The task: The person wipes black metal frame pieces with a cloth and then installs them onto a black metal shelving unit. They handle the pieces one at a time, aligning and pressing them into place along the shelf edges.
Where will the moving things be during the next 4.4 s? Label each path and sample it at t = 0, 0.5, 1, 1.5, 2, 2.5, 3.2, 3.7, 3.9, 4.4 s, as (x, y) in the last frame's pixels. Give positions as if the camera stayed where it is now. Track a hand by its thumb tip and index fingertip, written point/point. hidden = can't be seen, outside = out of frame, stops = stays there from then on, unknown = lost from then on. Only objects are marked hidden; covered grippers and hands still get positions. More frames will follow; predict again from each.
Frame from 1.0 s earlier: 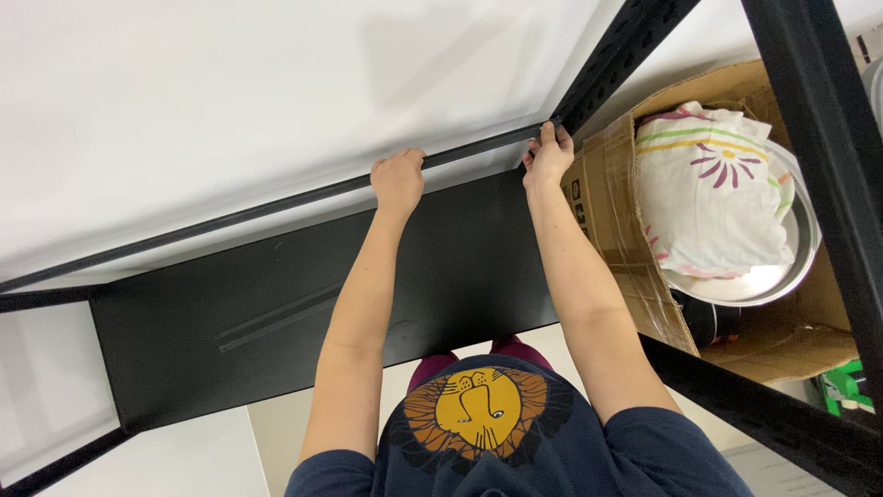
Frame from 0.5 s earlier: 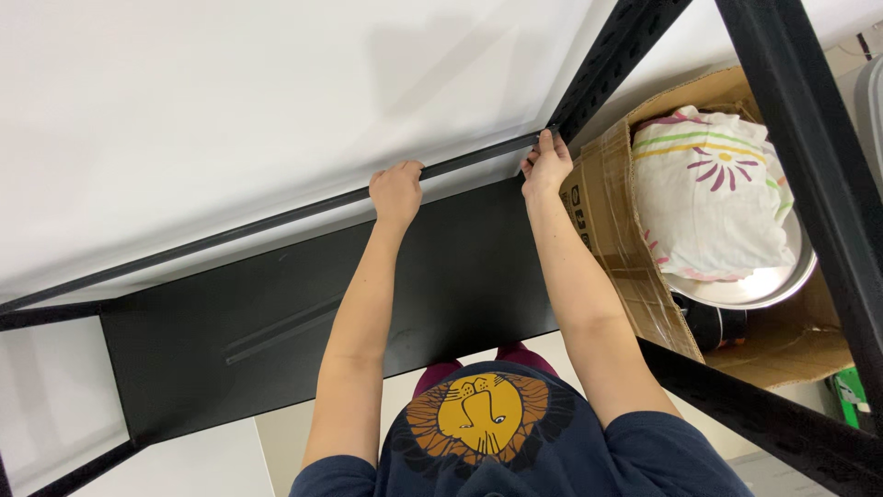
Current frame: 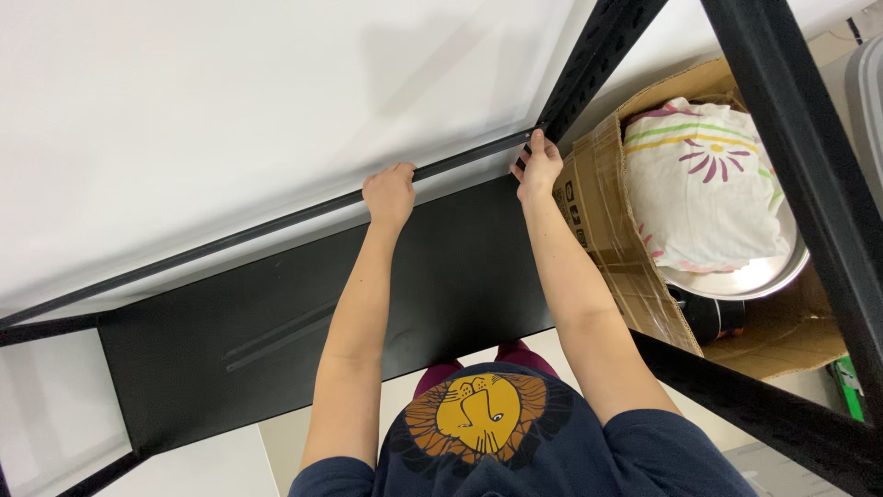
long black metal frame beam: (270, 224) (269, 227) (269, 225) (268, 228) (282, 225) (283, 226) (289, 224) (270, 227) stops
left hand: (405, 175)/(412, 170) (405, 174)/(411, 169) (404, 171)/(410, 166) (417, 172)/(425, 156) (539, 138)/(527, 127) (536, 141)/(522, 133) (537, 143)/(519, 139) (510, 163)/(514, 127) (471, 235)/(474, 206) (427, 340)/(421, 308)
right hand: (538, 131)/(533, 137) (555, 132)/(554, 110) (551, 141)/(555, 112) (536, 137)/(546, 112) (538, 134)/(542, 118) (543, 156)/(541, 121) (548, 146)/(545, 127) (542, 161)/(568, 132) (514, 189)/(539, 157) (446, 346)/(442, 329)

